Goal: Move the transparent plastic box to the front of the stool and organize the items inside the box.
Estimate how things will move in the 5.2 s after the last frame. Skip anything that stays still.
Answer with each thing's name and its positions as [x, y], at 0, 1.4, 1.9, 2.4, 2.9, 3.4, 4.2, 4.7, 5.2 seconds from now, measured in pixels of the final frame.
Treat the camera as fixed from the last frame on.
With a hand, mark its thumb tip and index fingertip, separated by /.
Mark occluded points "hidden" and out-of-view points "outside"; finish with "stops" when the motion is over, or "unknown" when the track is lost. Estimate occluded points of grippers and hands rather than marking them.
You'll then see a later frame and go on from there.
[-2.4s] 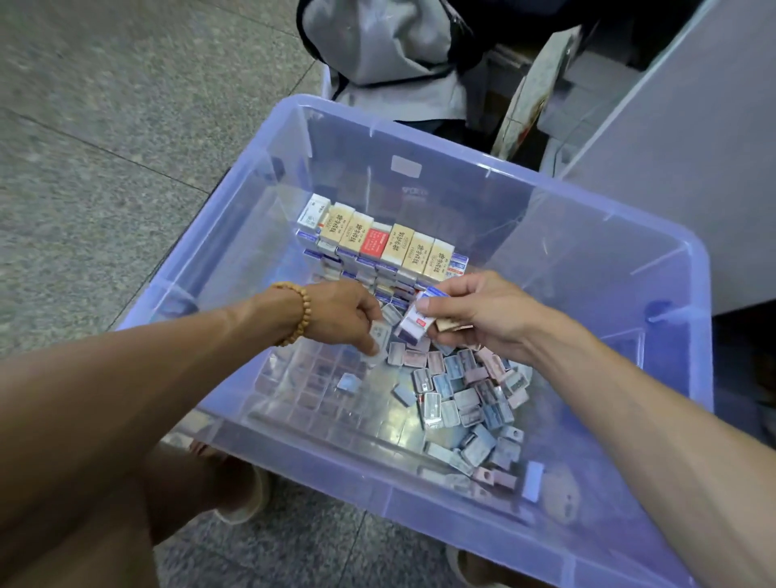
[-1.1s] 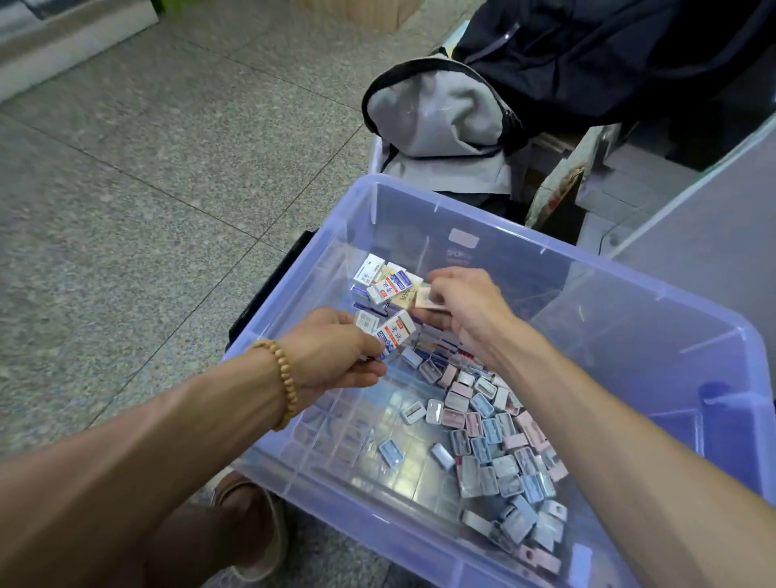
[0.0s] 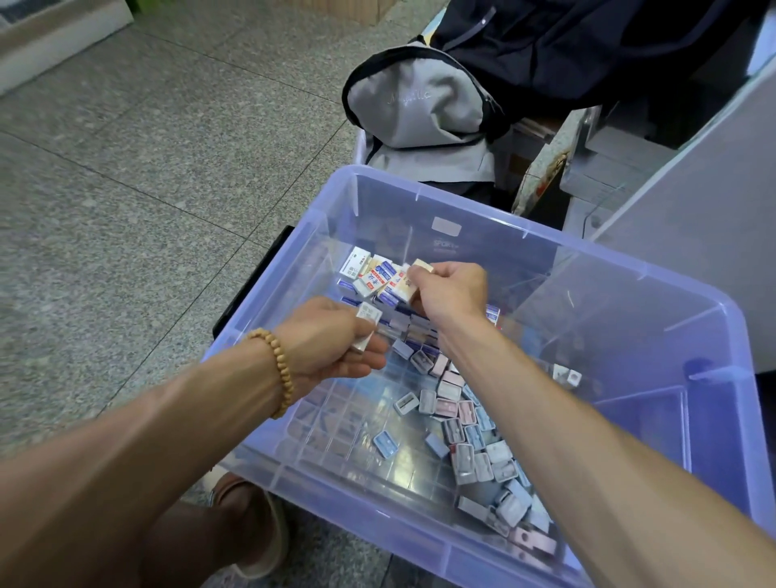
small white eraser: [365, 325] [434, 288] stops
cream eraser with red end: hidden hidden hidden hidden hidden [441, 436] [445, 393] [447, 377] [424, 351]
pile of pastel pencil sharpeners: [473, 443] [473, 443] [473, 443] [473, 443] [500, 446] [503, 446] [483, 444] [455, 449] [455, 449]
left hand: [372, 322]/[380, 333] [365, 279]/[396, 267] [385, 293]/[406, 269] [448, 350]/[452, 324] [430, 469]/[462, 460] [447, 452]/[452, 429] [441, 411]/[446, 386] [445, 397]/[443, 372] [421, 375]/[416, 353]
right hand: [410, 268]/[409, 286] [450, 284]/[441, 298] [427, 297]/[431, 280] [467, 325]/[468, 328] [531, 454]/[515, 432] [529, 394]/[531, 367] [544, 426]/[523, 394] [506, 420]/[504, 412] [498, 415]/[496, 403]

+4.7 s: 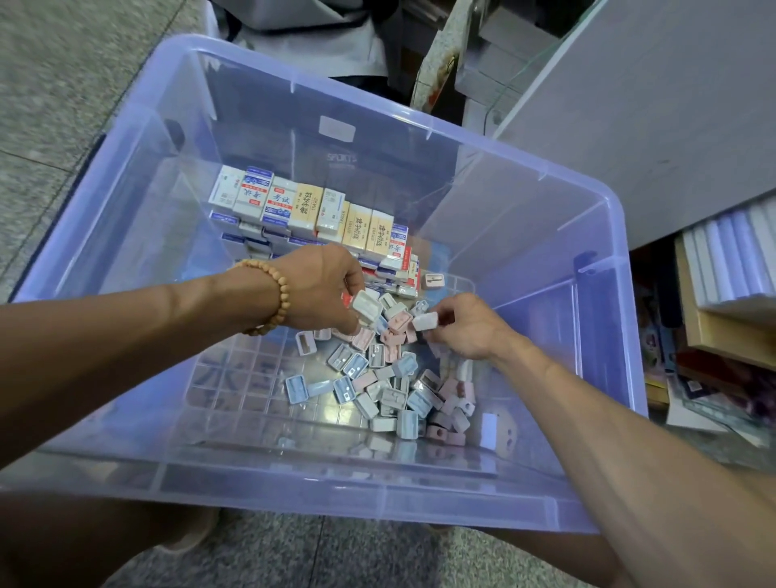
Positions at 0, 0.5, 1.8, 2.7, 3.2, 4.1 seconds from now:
cream eraser with red end: [364, 306] [336, 282] [306, 271] [397, 229] [380, 218] [378, 222]
small white eraser: [426, 321] [424, 325] [379, 240] [366, 216] [359, 216] [357, 217]
pile of pastel pencil sharpeners: [388, 370] [388, 370] [388, 370] [388, 370] [388, 370] [385, 385]
left hand: [365, 326]/[359, 301] [335, 308]/[327, 285] [286, 288]/[311, 260] [373, 236]/[363, 202] [352, 229]/[358, 198] [361, 364]/[383, 326]
right hand: [425, 336]/[422, 329] [417, 333]/[415, 322] [374, 222]/[379, 231] [395, 232]/[393, 238] [377, 215]/[386, 228] [422, 338]/[424, 343]

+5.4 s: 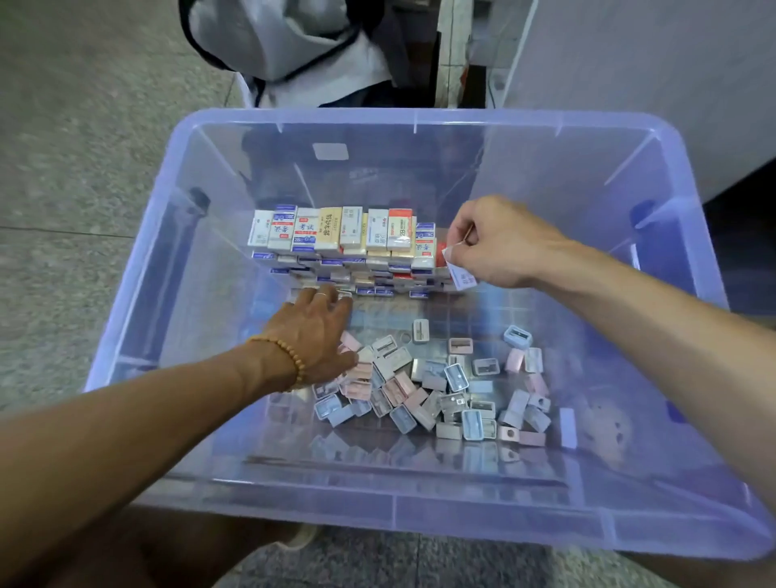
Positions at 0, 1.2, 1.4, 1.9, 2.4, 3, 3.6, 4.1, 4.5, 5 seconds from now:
small white eraser: [460, 269] [487, 246] [492, 250] [509, 235] [526, 225] [505, 228] [401, 243] [410, 212] [388, 222] [387, 225]
pile of pastel pencil sharpeners: [418, 390] [433, 393] [431, 396] [433, 396] [433, 401] [426, 398] [404, 393] stops
left hand: [361, 352]/[349, 302] [424, 367]/[443, 331] [405, 387]/[427, 355] [472, 369]/[470, 337] [492, 390]/[512, 371] [453, 363]/[463, 335] [394, 248]/[392, 222] [350, 264]/[354, 261] [340, 325]/[346, 291] [344, 356]/[341, 331]
right hand: [456, 250]/[451, 256] [479, 225]/[478, 240] [488, 231]/[482, 246] [505, 212]/[503, 226] [512, 203]/[522, 209] [495, 202]/[500, 214] [400, 219]/[406, 215] [396, 243]/[417, 198] [377, 238]/[395, 209] [379, 243]/[390, 215]

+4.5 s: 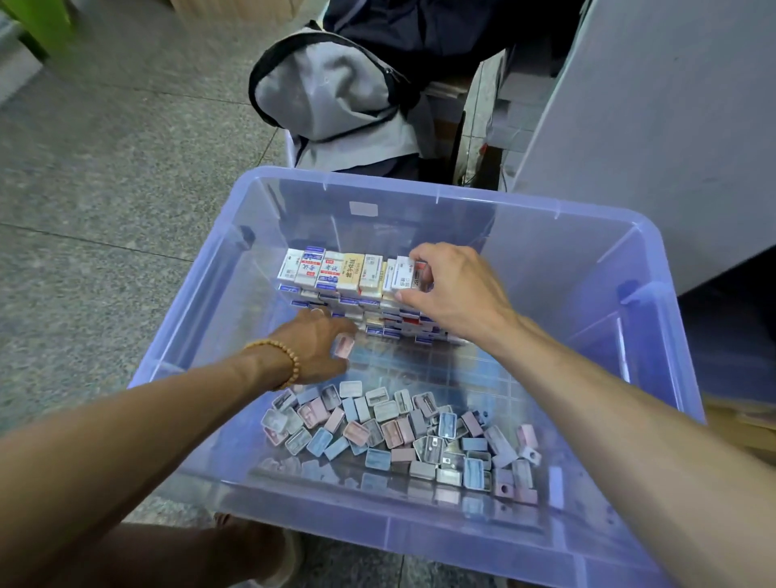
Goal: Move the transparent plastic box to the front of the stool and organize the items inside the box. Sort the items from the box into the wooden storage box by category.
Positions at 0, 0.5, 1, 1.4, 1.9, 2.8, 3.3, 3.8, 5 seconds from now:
translucent purple plastic box: [424, 364] [424, 364] [424, 364] [424, 364] [424, 364] [415, 348] [418, 347] [387, 414] hidden
left hand: [348, 361]/[357, 330] [347, 392]/[347, 367] [361, 361]/[360, 352] [328, 386]/[345, 376] [277, 366]/[298, 352] [358, 517]/[327, 526] [413, 481]/[336, 511] outside unknown
right hand: [392, 287]/[411, 263] [393, 292]/[406, 268] [401, 271]/[412, 259] [412, 251]/[417, 252] [423, 209]/[416, 210] [348, 148]/[347, 153] [337, 203]/[340, 207] [248, 215]/[268, 225] unknown

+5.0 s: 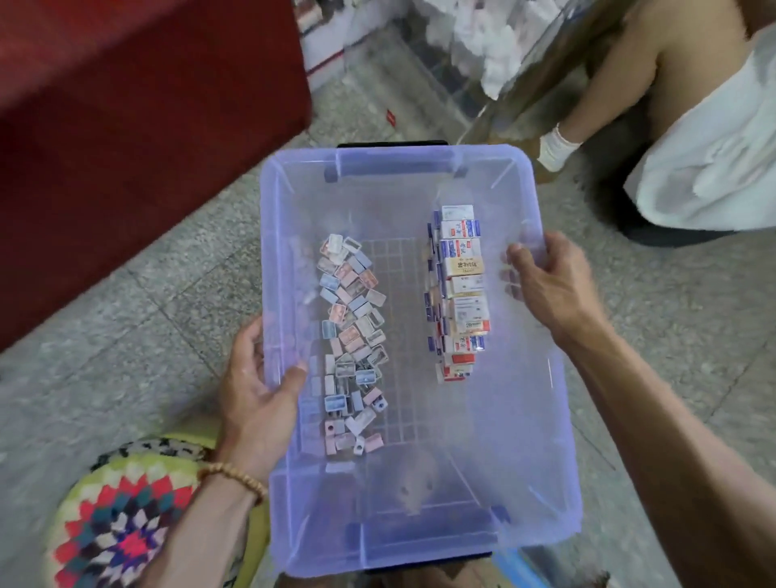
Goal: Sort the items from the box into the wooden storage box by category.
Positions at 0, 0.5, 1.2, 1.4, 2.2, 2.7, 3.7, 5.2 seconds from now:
translucent purple plastic box: [415, 352] [295, 257] [269, 252] [270, 248] [264, 244] stops
handful of pink and white sharpeners: hidden hidden hidden hidden hidden hidden [257, 271] [220, 226]
left hand: [303, 360]/[279, 314] [211, 288]/[176, 265] [219, 293]/[192, 280] [221, 290]/[196, 279] [99, 227]/[107, 222] [123, 233]/[130, 228] [180, 247]/[143, 228] [156, 212]/[157, 209]
right hand: [511, 235]/[505, 242] [328, 152]/[340, 161] [281, 176]/[282, 178] [276, 173]/[279, 174] [219, 145]/[219, 145] [192, 170]/[196, 174] [241, 279]/[258, 263] [214, 202]/[213, 206]

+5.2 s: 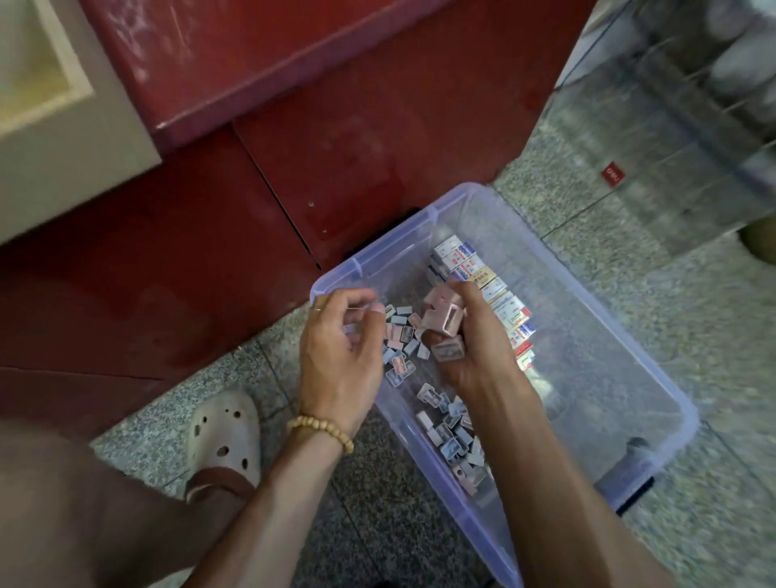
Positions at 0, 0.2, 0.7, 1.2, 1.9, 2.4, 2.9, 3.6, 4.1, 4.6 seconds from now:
handful of pink and white sharpeners: [443, 323] [445, 284] [333, 171] outside outside outside outside outside outside outside
pink pencil sharpener: hidden hidden [277, 109] hidden outside hidden hidden outside stops
left hand: [377, 303]/[381, 297] [426, 253]/[419, 252] [276, 114]/[240, 91] unknown
right hand: [439, 284]/[437, 290] [439, 233]/[444, 246] [292, 47]/[315, 102] outside outside outside outside outside outside outside

